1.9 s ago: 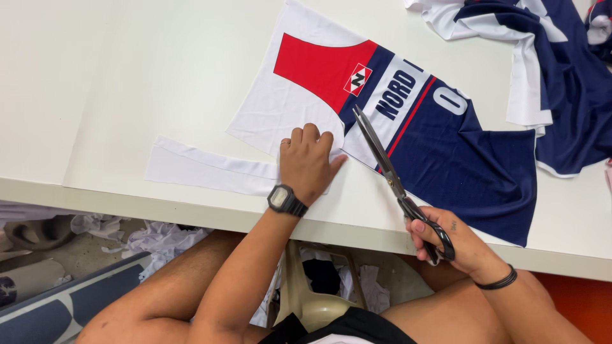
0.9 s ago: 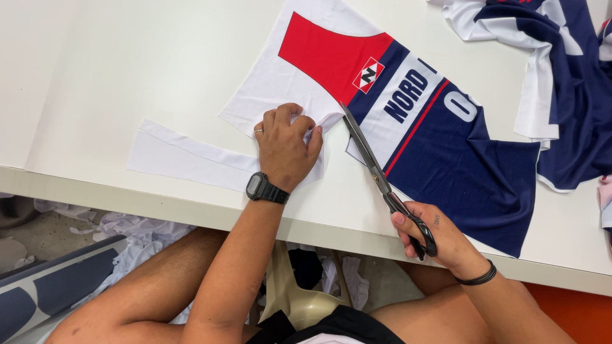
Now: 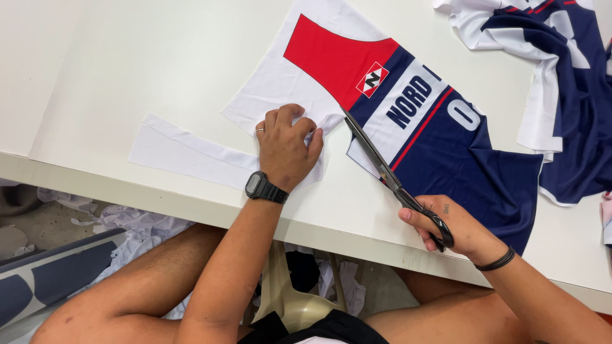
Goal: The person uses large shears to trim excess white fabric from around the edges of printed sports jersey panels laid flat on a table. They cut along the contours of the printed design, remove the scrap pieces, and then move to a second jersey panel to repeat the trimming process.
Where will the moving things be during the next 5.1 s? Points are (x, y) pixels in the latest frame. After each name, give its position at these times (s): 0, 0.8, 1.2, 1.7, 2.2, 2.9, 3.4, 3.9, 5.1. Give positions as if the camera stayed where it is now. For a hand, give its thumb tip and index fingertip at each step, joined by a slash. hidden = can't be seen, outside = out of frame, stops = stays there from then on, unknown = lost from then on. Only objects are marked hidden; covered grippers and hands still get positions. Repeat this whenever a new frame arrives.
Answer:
large black tailor's shears: (392, 181) (397, 160) (404, 153) (397, 135) (395, 128) (389, 116) (379, 107) (375, 105) (364, 85)
red, white and navy NORD jersey panel: (421, 130) (426, 129) (426, 128) (422, 123) (421, 124) (418, 112) (416, 102) (413, 100) (404, 137)
right hand: (399, 209)/(412, 227) (409, 188)/(429, 204) (419, 180)/(441, 193) (415, 156)/(435, 174) (416, 147)/(437, 163) (410, 131)/(431, 148) (399, 122)/(422, 138) (395, 125)/(424, 137) (384, 94)/(406, 108)

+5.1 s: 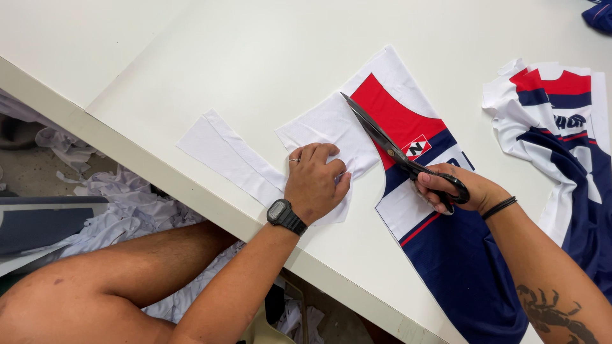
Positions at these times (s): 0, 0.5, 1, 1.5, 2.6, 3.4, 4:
large black tailor's shears: (401, 159) (393, 150) (384, 151) (378, 149) (494, 234) (460, 192) (339, 281)
red, white and navy NORD jersey panel: (426, 218) (429, 213) (428, 218) (423, 217) (430, 221) (435, 161) (441, 166)
small white neckline fabric scrap: hidden hidden hidden hidden (410, 102) (305, 105) (315, 113)
left hand: (346, 174)/(339, 176) (346, 173)/(340, 174) (343, 175)/(337, 173) (349, 185)/(337, 173) (370, 136)/(370, 112) (294, 169)/(284, 134) (277, 199)/(283, 165)
right hand: (416, 174)/(429, 193) (414, 162)/(420, 184) (407, 159)/(406, 187) (394, 164)/(406, 185) (477, 275)/(504, 281) (449, 232)/(484, 217) (353, 329)/(346, 333)

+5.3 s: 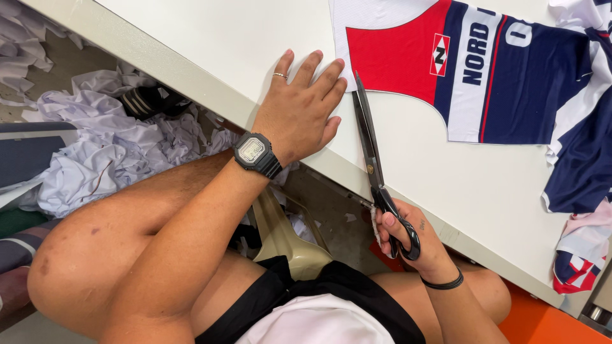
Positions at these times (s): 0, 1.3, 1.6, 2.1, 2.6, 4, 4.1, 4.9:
large black tailor's shears: (375, 174) (373, 160) (372, 157) (369, 146) (367, 132) (375, 158) (394, 179) (513, 13)
red, white and navy NORD jersey panel: (488, 78) (488, 78) (488, 78) (488, 78) (488, 78) (488, 78) (488, 78) (448, 77)
small white neckline fabric scrap: (373, 13) (373, 13) (373, 13) (373, 13) (373, 13) (349, 11) (347, 8) outside
left hand: (336, 117)/(341, 77) (336, 118)/(338, 78) (335, 119)/(337, 80) (336, 120)/(337, 81) (336, 118)/(337, 79) (327, 84)/(334, 54) (322, 44)/(326, 25) (317, 52)/(317, 15)
right hand: (387, 212)/(379, 225) (379, 195)/(381, 212) (387, 190)/(382, 210) (377, 180)/(380, 202) (383, 163)/(377, 188) (410, 193)/(382, 211) (430, 225)/(397, 235) (480, 58)/(504, 66)

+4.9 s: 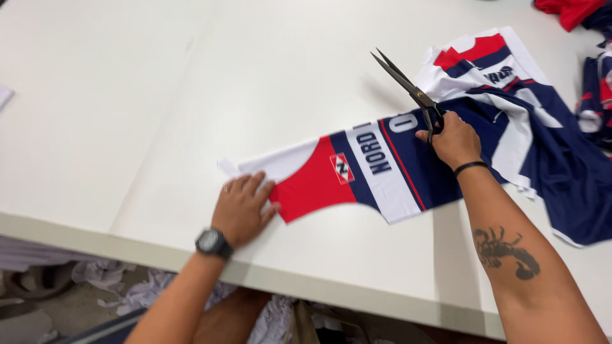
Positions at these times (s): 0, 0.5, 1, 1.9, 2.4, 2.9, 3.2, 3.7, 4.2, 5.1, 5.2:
large black tailor's shears: (420, 97) (278, 58) (313, 205) outside (414, 339) (417, 336) (419, 334) (416, 308) (417, 306) (411, 283) (410, 281)
red, white and navy NORD jersey panel: (394, 164) (314, 120) (330, 127) (330, 127) (333, 128) (325, 114) (339, 157) stops
small white neckline fabric scrap: (273, 164) (284, 213) (289, 218) (334, 237) (334, 237) (334, 237) (350, 233) (344, 226) (345, 223) (341, 219) (341, 219)
left hand: (278, 203)/(270, 178) (335, 272)/(304, 236) (297, 261)/(291, 235) (311, 227)/(307, 196) (390, 267)/(374, 228) (367, 136)/(355, 109) (367, 224)/(363, 206) (363, 274)/(359, 260) (365, 271)/(359, 258) stops
right hand: (416, 135)/(442, 129) (274, 77)/(291, 57) (338, 242)/(344, 208) outside outside unknown

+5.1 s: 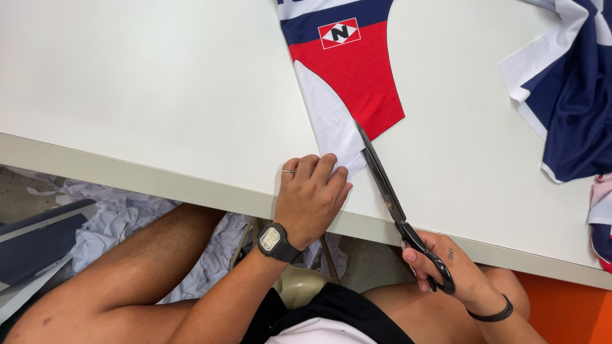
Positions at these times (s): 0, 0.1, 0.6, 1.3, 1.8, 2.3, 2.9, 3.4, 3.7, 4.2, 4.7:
large black tailor's shears: (396, 208) (396, 206) (398, 194) (397, 178) (399, 165) (399, 159) (398, 147) (394, 132) (397, 128) (397, 123) (413, 137)
small white neckline fabric scrap: (330, 124) (330, 125) (333, 127) (331, 128) (333, 129) (332, 130) (334, 131) (332, 129) (332, 128) (330, 137) (328, 140)
left hand: (347, 186)/(340, 172) (347, 186)/(340, 172) (347, 188)/(340, 175) (347, 187)/(340, 176) (348, 188)/(340, 176) (347, 188)/(340, 178) (350, 189)/(341, 180) (348, 189)/(338, 182) (348, 189)/(337, 182) (320, 141)/(308, 110) (321, 148)/(309, 115)
right hand: (404, 248)/(415, 263) (405, 248)/(415, 262) (412, 232)/(416, 245) (413, 212)/(426, 226) (424, 196)/(431, 208) (429, 188)/(435, 200) (422, 176)/(434, 187) (432, 154)/(442, 166) (429, 150)/(445, 157) (443, 138)/(444, 156) (462, 160)/(457, 171)

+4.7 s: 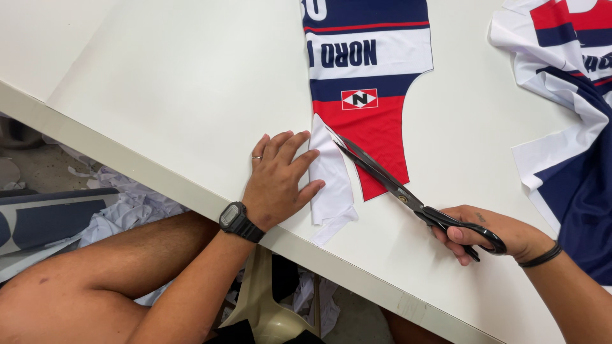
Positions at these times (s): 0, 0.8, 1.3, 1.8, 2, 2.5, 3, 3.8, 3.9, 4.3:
large black tailor's shears: (408, 198) (409, 199) (470, 286) (455, 238) (411, 252) (400, 216) (405, 195) (364, 190) (363, 191) (357, 190)
small white neckline fabric scrap: (331, 182) (326, 177) (267, 126) (267, 126) (272, 145) (280, 153) (278, 159) (265, 155) (264, 156) (250, 142)
left hand: (319, 187)/(315, 155) (339, 200)/(326, 186) (219, 178)/(200, 149) (263, 175)/(257, 162) (292, 170)/(283, 159) (302, 170)/(290, 167) (300, 165)/(292, 153) (297, 171)/(287, 173) (297, 172)/(286, 174) (293, 144)/(279, 153)
right hand: (449, 231)/(447, 242) (443, 242)/(453, 249) outside/(454, 325) (459, 300)/(438, 285) (428, 284)/(428, 292) (427, 250)/(438, 257) (436, 218)/(440, 227) (405, 215)/(400, 230) (401, 214)/(398, 229) (393, 214)/(394, 232)

